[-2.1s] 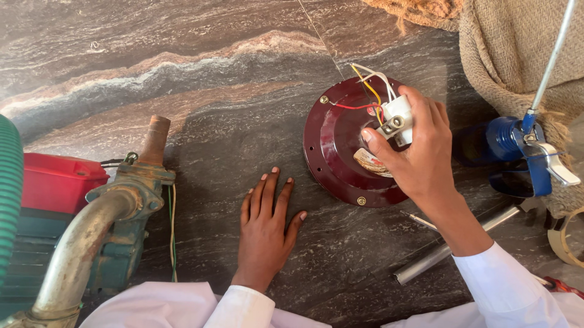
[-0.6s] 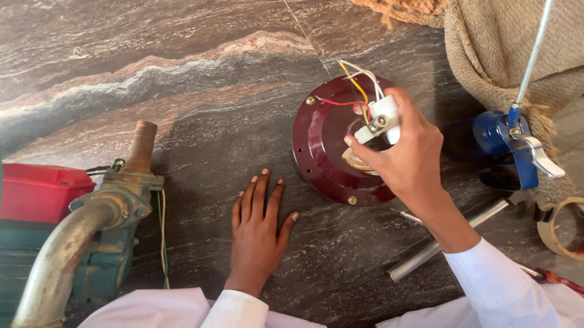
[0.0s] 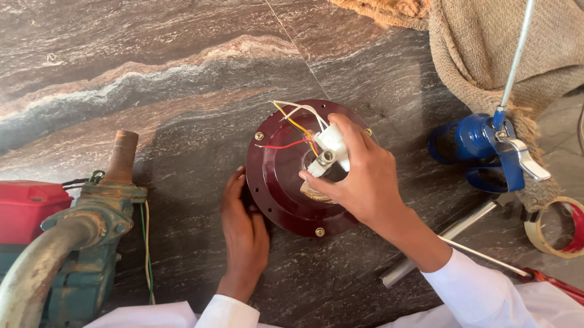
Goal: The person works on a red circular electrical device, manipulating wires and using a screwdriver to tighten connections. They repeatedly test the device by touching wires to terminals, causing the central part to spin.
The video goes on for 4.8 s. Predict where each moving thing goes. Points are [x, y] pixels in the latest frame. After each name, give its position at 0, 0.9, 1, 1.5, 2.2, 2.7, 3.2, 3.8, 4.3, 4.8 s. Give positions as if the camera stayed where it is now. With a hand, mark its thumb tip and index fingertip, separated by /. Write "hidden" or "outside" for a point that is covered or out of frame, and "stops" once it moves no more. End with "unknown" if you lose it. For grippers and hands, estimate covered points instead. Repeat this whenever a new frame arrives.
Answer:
left hand: [252, 207]/[246, 176] [253, 174]/[240, 137] [256, 176]/[245, 136] [267, 183]/[272, 157] [279, 186]/[297, 165] [284, 191]/[303, 174] [290, 188]/[289, 171] [292, 186]/[287, 180] [290, 185]/[282, 178] [294, 193]/[257, 165]
right hand: [303, 175]/[333, 114] [319, 168]/[308, 164] [319, 167]/[306, 164] [307, 175]/[302, 150] [290, 193]/[301, 170] [306, 178]/[302, 162] [306, 173]/[308, 165] [294, 185]/[305, 171] [307, 182]/[315, 177] [328, 178]/[330, 176]

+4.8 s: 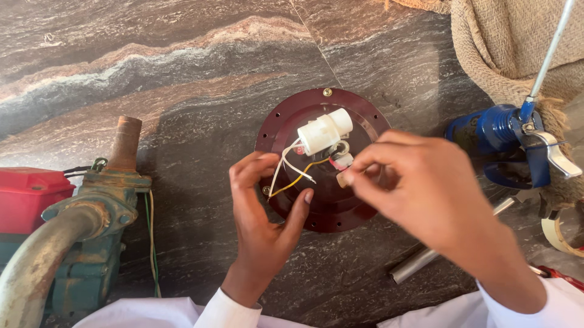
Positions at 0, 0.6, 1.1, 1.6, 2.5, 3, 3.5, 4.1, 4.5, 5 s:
maroon round fan motor with white capacitor and wires: [326, 159] [330, 160] [329, 159] [324, 159] [321, 166] [328, 164] [330, 168] [328, 166] [327, 166] [320, 179]
left hand: [307, 191]/[270, 161] [309, 192]/[267, 157] [307, 190]/[250, 156] [304, 186]/[247, 152] [304, 187]/[250, 152] [309, 187]/[250, 150] [310, 187]/[254, 149] [308, 185]/[254, 149] [308, 186]/[248, 151] [340, 214]/[334, 190]
right hand: [344, 176]/[346, 175] [339, 215]/[343, 202] [343, 216]/[351, 214] [346, 204]/[364, 121] [328, 193]/[362, 182] [353, 207]/[359, 182] [336, 215]/[323, 227] [338, 220]/[328, 216] [351, 217]/[334, 202] [316, 243]/[323, 175]

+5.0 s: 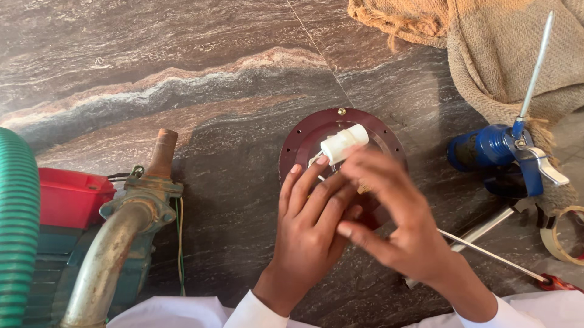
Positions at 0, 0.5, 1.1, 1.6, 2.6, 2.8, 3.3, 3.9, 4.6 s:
left hand: [356, 207]/[351, 186] [425, 268]/[410, 247] [448, 288]/[397, 249] [438, 289]/[389, 233] [320, 211]/[330, 216] [326, 215]/[335, 219] [330, 209]/[338, 207] [289, 185]/[294, 191] [311, 196]/[291, 163]
right hand: [339, 227]/[345, 170] [494, 268]/[416, 151] [413, 280]/[399, 173] [390, 263]/[406, 159] [339, 208]/[344, 206] [337, 214]/[338, 209] [377, 179]/[371, 188] [378, 160]/[390, 158] [346, 212]/[347, 203]

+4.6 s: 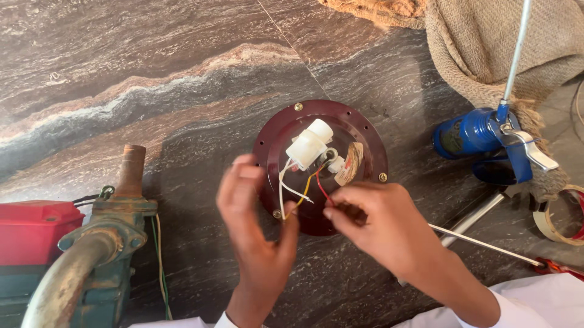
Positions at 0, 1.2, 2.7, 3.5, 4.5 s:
left hand: [289, 205]/[262, 173] [318, 206]/[317, 210] [319, 213]/[312, 199] [308, 210]/[312, 196] [308, 214]/[312, 199]
right hand: [330, 216]/[331, 206] [341, 187]/[342, 180] [327, 254]/[337, 236] [333, 198]/[327, 186] [329, 204]/[324, 196]

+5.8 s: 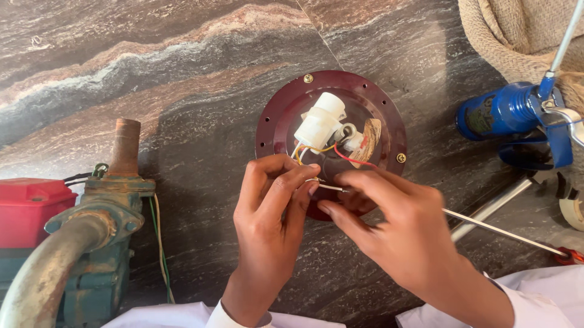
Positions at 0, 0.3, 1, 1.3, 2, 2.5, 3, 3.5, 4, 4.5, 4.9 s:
left hand: [309, 182]/[312, 167] [309, 185]/[314, 168] [324, 193]/[327, 174] [332, 195]/[330, 178] [328, 197]/[330, 174] [326, 194]/[322, 175] [309, 194]/[304, 174] [340, 189]/[343, 164] [330, 185]/[335, 175] [330, 187]/[337, 176] [330, 190]/[337, 178]
right hand: [330, 208]/[340, 183] [328, 195]/[333, 183] [343, 193]/[350, 187] [346, 195]/[343, 193] [346, 193]/[351, 187] [366, 173]/[362, 154] [409, 145]/[399, 138] [362, 178]/[351, 180] [352, 178]/[348, 172] [362, 161]/[356, 173] [360, 188]/[358, 182]

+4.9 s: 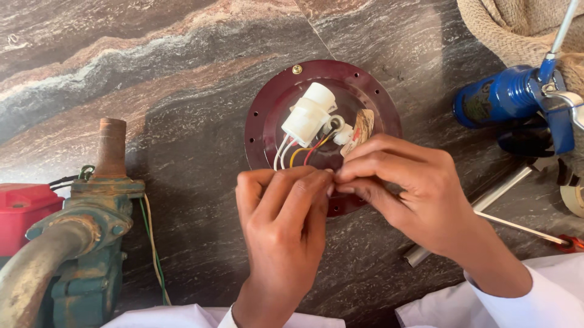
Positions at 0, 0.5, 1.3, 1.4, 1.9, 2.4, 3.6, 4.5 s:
long screwdriver with red handle: [530, 232] [530, 232] [530, 232] [530, 232] [530, 232] [530, 232] [530, 232] [519, 182]
left hand: [322, 186]/[329, 174] [322, 187]/[326, 173] [326, 185]/[326, 171] [328, 184]/[327, 170] [284, 173]/[257, 145] [307, 201]/[312, 184] [314, 198]/[269, 153] [259, 178]/[271, 138]
right hand: [354, 184]/[352, 178] [358, 185]/[356, 178] [354, 160]/[354, 151] [342, 182]/[343, 169] [349, 218]/[342, 171] [354, 189]/[348, 179] [404, 176]/[403, 164] [499, 179]/[487, 152]

